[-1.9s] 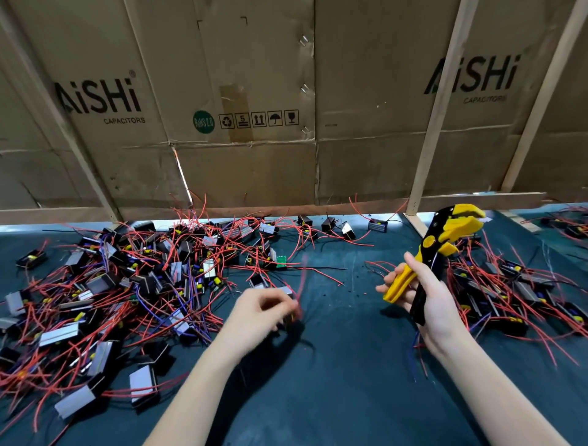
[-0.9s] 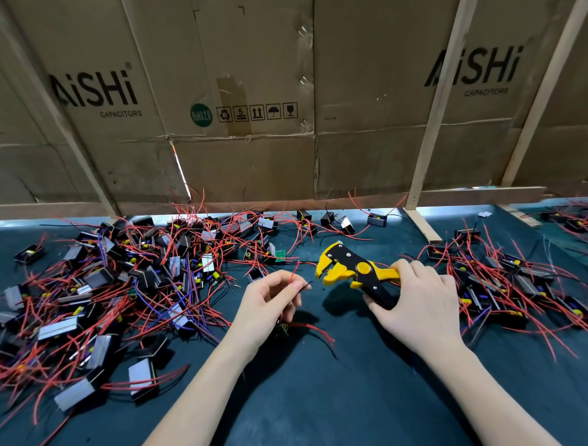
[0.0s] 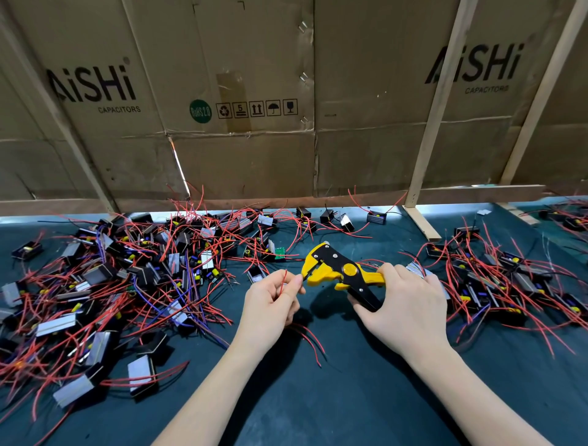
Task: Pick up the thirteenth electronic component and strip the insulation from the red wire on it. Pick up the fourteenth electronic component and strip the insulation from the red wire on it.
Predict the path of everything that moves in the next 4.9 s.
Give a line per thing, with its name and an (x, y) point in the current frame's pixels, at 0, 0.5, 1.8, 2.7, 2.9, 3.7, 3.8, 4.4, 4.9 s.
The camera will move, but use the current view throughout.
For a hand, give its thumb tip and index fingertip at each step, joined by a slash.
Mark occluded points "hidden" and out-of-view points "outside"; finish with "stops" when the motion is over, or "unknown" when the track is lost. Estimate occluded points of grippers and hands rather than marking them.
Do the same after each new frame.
yellow and black wire stripper: (347, 271) (356, 268) (359, 268) (409, 232) (421, 229) (420, 248) (419, 246) (434, 240) (439, 242)
small component with red wires: (288, 326) (287, 313) (288, 328) (288, 308) (388, 286) hidden hidden hidden hidden
black component with blue wire: hidden hidden hidden hidden hidden (185, 319) (187, 318) (247, 255) (262, 280)
left hand: (296, 277)/(299, 294) (298, 278)/(302, 286) (302, 286)/(301, 305) (319, 321)/(308, 302) (364, 332)/(344, 263) (203, 299)/(176, 296) (201, 305)/(182, 292) (242, 249)/(244, 233) (304, 298)/(296, 285)
right hand: (353, 300)/(385, 288) (358, 291)/(388, 296) (362, 294)/(394, 287) (390, 253)/(414, 255) (399, 248)/(422, 252) (395, 248)/(386, 259) (394, 248)/(384, 261) (407, 241)/(397, 259) (409, 244)/(396, 256)

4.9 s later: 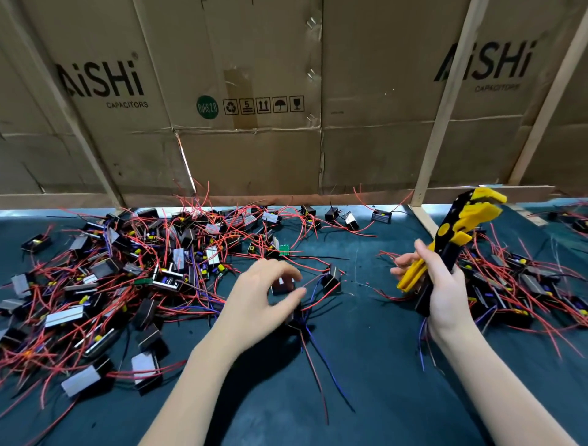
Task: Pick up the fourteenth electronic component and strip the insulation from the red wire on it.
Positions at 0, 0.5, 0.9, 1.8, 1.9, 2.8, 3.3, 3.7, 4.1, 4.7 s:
yellow and black wire stripper: (446, 241) (448, 240) (400, 246) (411, 245) (414, 245) (372, 261) (359, 267) (359, 270) stops
component with red, black and blue wires: hidden (215, 265) (258, 281) (303, 336) (303, 337) (302, 342) (298, 345) stops
left hand: (308, 295)/(300, 282) (217, 261)/(220, 246) (262, 248)/(281, 251) (332, 318)/(325, 300) (333, 317)/(331, 299) (319, 286)/(326, 305) (314, 291)/(315, 315) (312, 294)/(314, 318) stops
right hand: (414, 243)/(402, 254) (415, 243)/(402, 256) (379, 253)/(363, 271) (391, 257)/(381, 271) (392, 256)/(382, 270) (385, 292)/(401, 260) (369, 296)/(389, 269) (369, 294)/(389, 281) (365, 299)/(392, 294) (364, 295)/(391, 283)

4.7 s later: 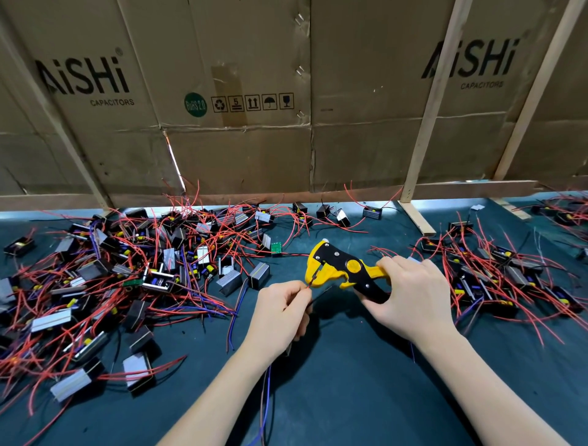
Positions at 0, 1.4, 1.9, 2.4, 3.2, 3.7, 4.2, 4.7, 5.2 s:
yellow and black wire stripper: (351, 268) (366, 261) (351, 266) (351, 266) (355, 259) (397, 234) (460, 220) (401, 253) (393, 249)
component with red, black and blue wires: (288, 346) (285, 329) (284, 335) (283, 337) (269, 337) (310, 320) (427, 298) hidden hidden
left hand: (305, 291)/(304, 316) (308, 280)/(305, 297) (304, 285)/(306, 302) (303, 284)/(305, 301) (303, 294)/(293, 305) (326, 290)/(324, 295) (183, 257)/(153, 235) (161, 272)/(127, 242) (214, 273)/(214, 258)
right hand: (356, 290)/(383, 278) (367, 286)/(395, 269) (355, 289)/(381, 274) (356, 293)/(383, 285) (354, 277)/(383, 289) (383, 257)/(409, 259) (430, 233)/(425, 245) (383, 262)/(381, 280) (378, 261)/(381, 280)

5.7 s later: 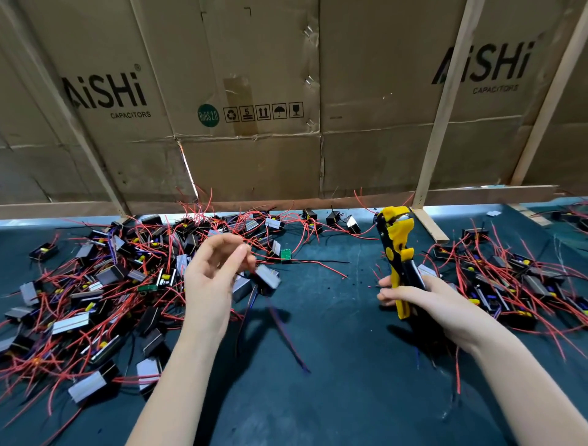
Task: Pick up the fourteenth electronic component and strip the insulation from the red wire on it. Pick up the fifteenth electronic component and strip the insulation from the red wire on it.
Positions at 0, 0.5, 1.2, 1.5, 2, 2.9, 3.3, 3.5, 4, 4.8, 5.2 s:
yellow and black wire stripper: (401, 258) (362, 272) (373, 267) (360, 275) (357, 277) (366, 277) (355, 283) (351, 284) (353, 282) (372, 263) (373, 262)
component with red, black and blue wires: (266, 278) (309, 347) (301, 325) (302, 326) (300, 328) (306, 338) (303, 341) (302, 341) (298, 342) (298, 338) (272, 350)
left hand: (248, 254)/(247, 246) (335, 331)/(323, 281) (318, 298)/(314, 299) (317, 295)/(314, 299) (316, 298)/(314, 302) (315, 307)/(321, 311) (315, 308)/(319, 319) (313, 310)/(320, 321) (313, 309)/(319, 321) (321, 302)/(316, 318) (308, 313)/(298, 331)
right hand: (380, 293)/(380, 290) (352, 302)/(368, 304) (372, 293)/(404, 279) (365, 300)/(395, 285) (365, 306)/(393, 296) (372, 301)/(402, 286) (364, 307)/(391, 287) (359, 308)/(385, 285) (369, 316)/(396, 305) (365, 286)/(396, 275) (366, 278)/(397, 292)

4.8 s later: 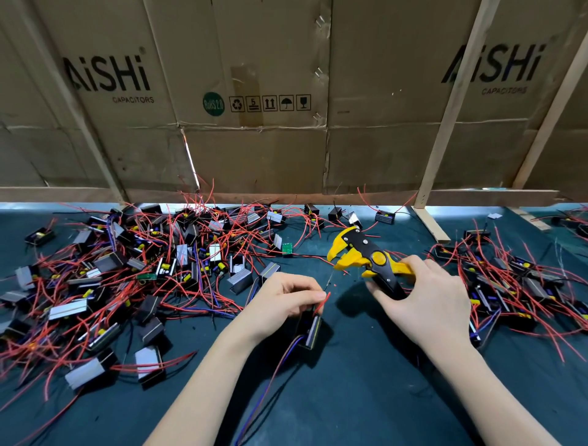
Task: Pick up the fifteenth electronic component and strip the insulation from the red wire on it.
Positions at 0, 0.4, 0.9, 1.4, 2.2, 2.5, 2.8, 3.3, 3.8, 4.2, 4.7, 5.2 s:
yellow and black wire stripper: (375, 260) (377, 259) (434, 237) (423, 255) (448, 240) (445, 243) (426, 248) (390, 253) (376, 272) (372, 277) (366, 277) (368, 274)
component with red, black and blue wires: (310, 330) (282, 341) (400, 295) (400, 295) (400, 295) (400, 295) hidden hidden hidden hidden hidden hidden
black box component with red wires: hidden hidden hidden hidden hidden (227, 226) (324, 311) (321, 310) (320, 312) stops
left hand: (324, 297)/(319, 312) (311, 307)/(301, 325) (356, 322)/(360, 260) (191, 257)/(188, 245) (193, 277)/(190, 277) (228, 242)/(226, 238) (323, 313)/(315, 312) (326, 296)/(324, 295) (314, 303)/(323, 299) (318, 297)/(320, 296) (316, 296)/(317, 298) (320, 299)/(321, 299)
right hand: (367, 283)/(398, 272) (369, 275)/(399, 289) (413, 251)/(410, 262) (408, 254)/(394, 276) (432, 240)/(407, 257) (426, 243)/(404, 262) (407, 253)/(394, 272) (386, 281)/(407, 265) (391, 302)/(413, 284) (386, 309)/(409, 291) (373, 308)/(400, 297) (375, 303)/(404, 292)

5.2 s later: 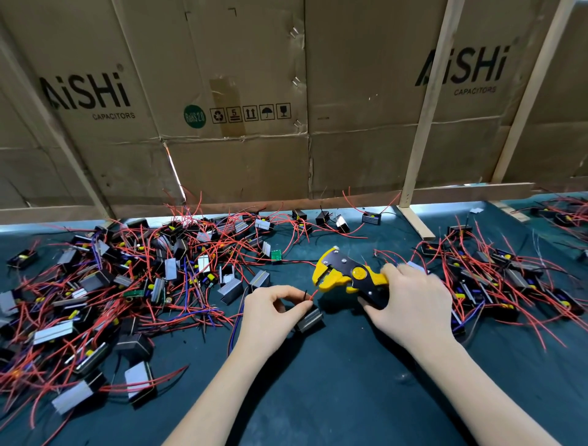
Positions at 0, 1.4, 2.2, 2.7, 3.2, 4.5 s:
yellow and black wire stripper: (356, 276) (346, 283) (394, 241) (373, 264) (419, 249) (367, 267)
black box component with red wires: (310, 320) (310, 322) (377, 321) hidden hidden hidden
left hand: (309, 304)/(311, 303) (311, 306)/(308, 311) (344, 310)/(349, 281) (209, 270)/(207, 250) (182, 278)/(176, 267) (184, 229)/(174, 236)
right hand: (365, 304)/(391, 291) (357, 309)/(378, 294) (380, 260)/(413, 252) (356, 268)/(354, 292) (401, 243)/(389, 263) (345, 297)/(345, 299)

